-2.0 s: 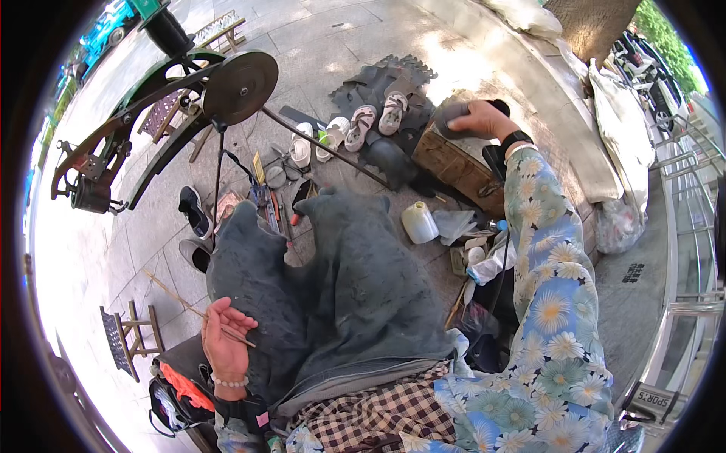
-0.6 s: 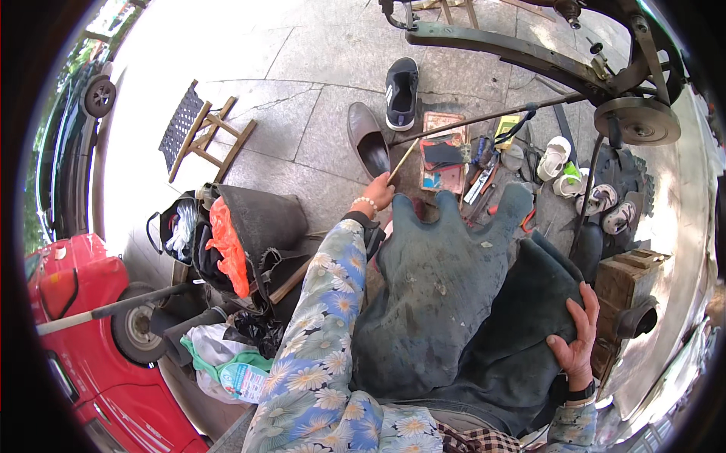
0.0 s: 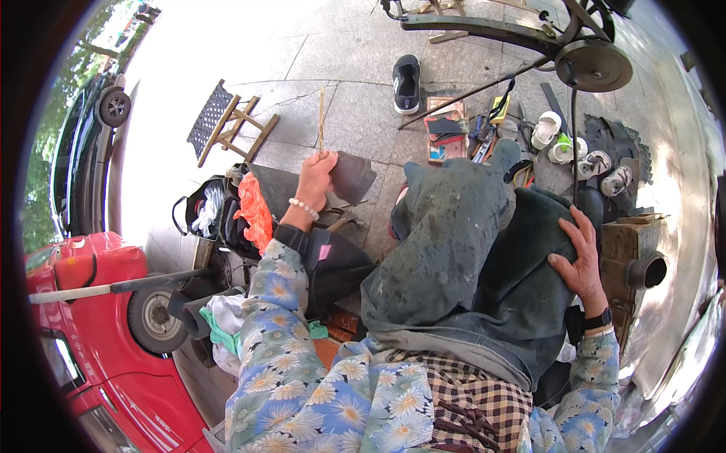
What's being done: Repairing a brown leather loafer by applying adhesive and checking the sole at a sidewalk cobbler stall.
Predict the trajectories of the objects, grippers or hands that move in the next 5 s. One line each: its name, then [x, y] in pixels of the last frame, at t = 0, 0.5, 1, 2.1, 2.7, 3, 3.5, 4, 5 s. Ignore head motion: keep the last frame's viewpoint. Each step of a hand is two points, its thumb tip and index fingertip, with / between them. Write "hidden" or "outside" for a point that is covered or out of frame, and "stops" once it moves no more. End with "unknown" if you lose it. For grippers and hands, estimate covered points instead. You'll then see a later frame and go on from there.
brown perforated leather loafer: [349, 178] [476, 238] [545, 219] [557, 278] [552, 282] [550, 277] [557, 292] [554, 285] [600, 267]
thin wooden glue stick: [321, 125] [528, 219] [457, 111] [536, 236] [532, 245] [534, 237] [531, 244] [513, 237] [531, 204]
left hand: [331, 153]/[335, 158] [474, 223]/[438, 213] [462, 187]/[473, 183] [516, 284]/[519, 284] [507, 291]/[513, 284] [510, 287]/[517, 282] [514, 294]/[521, 288] [505, 279]/[511, 280] [525, 260]/[540, 251]
right hand: [552, 259]/[564, 222] [520, 260]/[533, 209] [579, 207]/[575, 195] [539, 303]/[564, 275] [576, 279]/[586, 259] [575, 271]/[579, 253] [540, 317]/[563, 286] [536, 306]/[563, 278] [657, 294]/[645, 266]

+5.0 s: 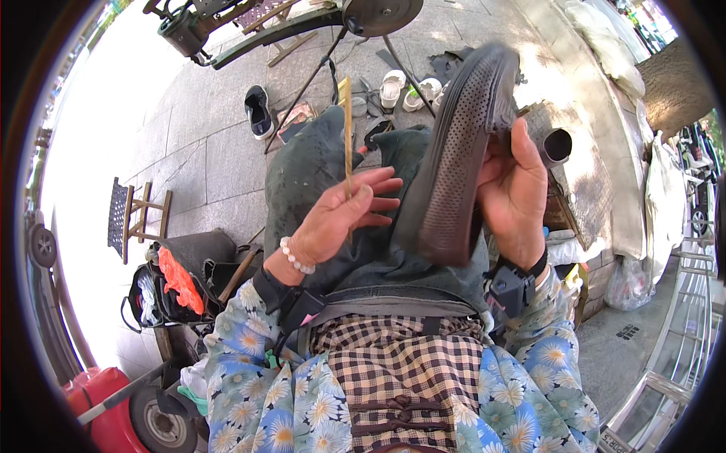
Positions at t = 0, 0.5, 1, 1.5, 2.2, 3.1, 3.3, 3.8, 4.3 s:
brown perforated leather loafer: [463, 153] [442, 211] [439, 216] [429, 210] stops
thin wooden glue stick: [347, 136] [392, 166] [406, 185] [385, 159] [405, 170] [402, 179] [397, 184] [405, 176] [409, 177]
left hand: [365, 182]/[389, 172] [390, 216]/[402, 199] [394, 230]/[409, 202] [381, 209]/[388, 193] [363, 190]/[367, 187] [361, 202]/[362, 194] [355, 207]/[356, 199] [363, 198]/[366, 188] [369, 199]/[371, 192]
right hand: [523, 127]/[488, 112] [455, 275]/[431, 274] [478, 217]/[450, 200] [464, 210]/[444, 195] stops

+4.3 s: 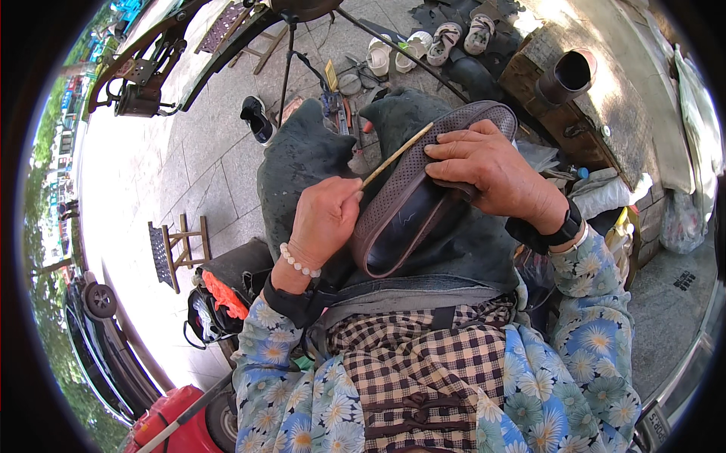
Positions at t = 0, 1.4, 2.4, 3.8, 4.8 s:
thin wooden glue stick: [395, 156] [408, 148] [405, 141] [388, 171] [370, 188]
left hand: [357, 192]/[358, 184] [362, 181]/[371, 178] [362, 180]/[367, 173] [345, 210]/[347, 201] [323, 233]/[327, 222]
right hand: [459, 182]/[438, 171] [463, 188]/[442, 176] [464, 188]/[444, 178] [460, 196]/[445, 184] [462, 208]/[448, 195]

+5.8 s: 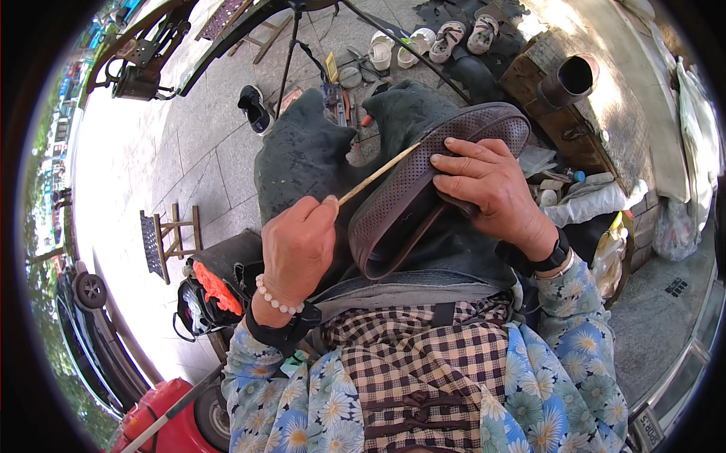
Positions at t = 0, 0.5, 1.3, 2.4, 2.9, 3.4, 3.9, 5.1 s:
brown perforated leather loafer: [425, 185] [426, 185] [426, 182] [432, 175] [425, 136] [419, 129] [411, 133] [426, 172]
thin wooden glue stick: [377, 174] [374, 181] [394, 158] [321, 154] [327, 132] [320, 93] [298, 97] hidden
left hand: [327, 213]/[336, 201] [326, 224]/[332, 211] [350, 194]/[355, 186] [299, 219]/[305, 203] [313, 193]/[323, 182] [336, 130]/[338, 115] [302, 134]/[312, 128] [276, 167]/[282, 164]
right hand: [458, 195]/[445, 181] [457, 195]/[445, 181] [457, 193]/[445, 179] [475, 178]/[468, 156] [474, 158]/[466, 129] [467, 133]/[462, 106] [461, 142]/[449, 114] [480, 184]/[458, 160]

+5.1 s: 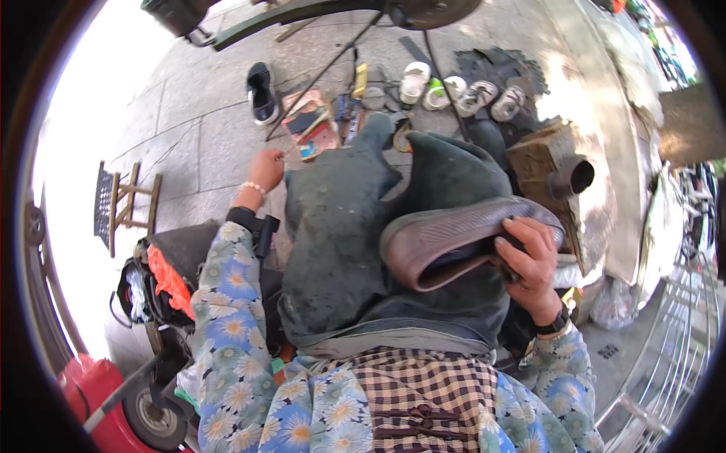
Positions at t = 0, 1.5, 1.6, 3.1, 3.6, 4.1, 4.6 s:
brown perforated leather loafer: [465, 238] [479, 280] [478, 280] [466, 268] stops
left hand: [279, 159]/[284, 158] [451, 261]/[452, 248] [454, 252]/[461, 239] [484, 224]/[477, 219] [465, 236]/[476, 215] [468, 242]/[475, 224] [495, 183]/[481, 195]
right hand: [504, 261]/[502, 241] [540, 223]/[542, 216] [538, 220]/[541, 214] [518, 209]/[525, 201] [519, 209]/[526, 198] [517, 221]/[530, 199] [514, 224]/[530, 203]

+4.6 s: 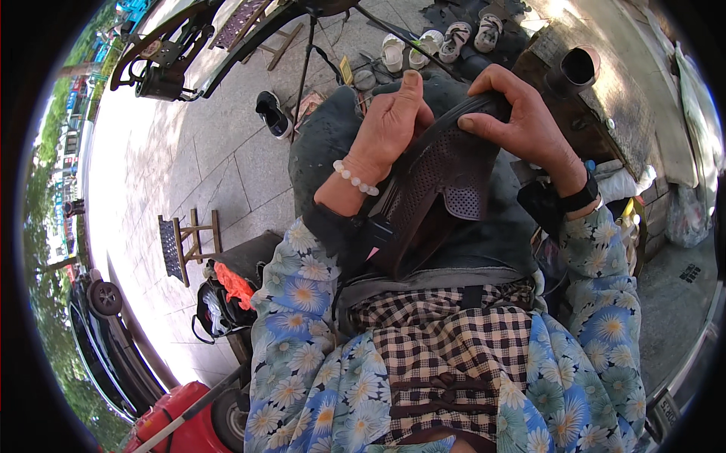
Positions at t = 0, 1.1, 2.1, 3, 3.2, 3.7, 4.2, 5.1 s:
brown perforated leather loafer: [437, 183] [431, 181] [430, 180] [434, 180] [451, 178] [462, 187] [458, 183] [465, 186]
left hand: [427, 94]/[429, 113] [399, 175]/[406, 159] [387, 136]/[388, 138] [388, 149]/[394, 144] [429, 181]/[423, 136] [447, 167]/[458, 158] [434, 144]/[446, 147] [455, 139]/[467, 142]
right hand: [465, 122]/[478, 96] [461, 117]/[473, 94] [444, 115]/[459, 86] [462, 119]/[469, 88] [485, 124]/[489, 87] [496, 214]/[463, 190] [481, 199]/[476, 187] [487, 216]/[471, 199]

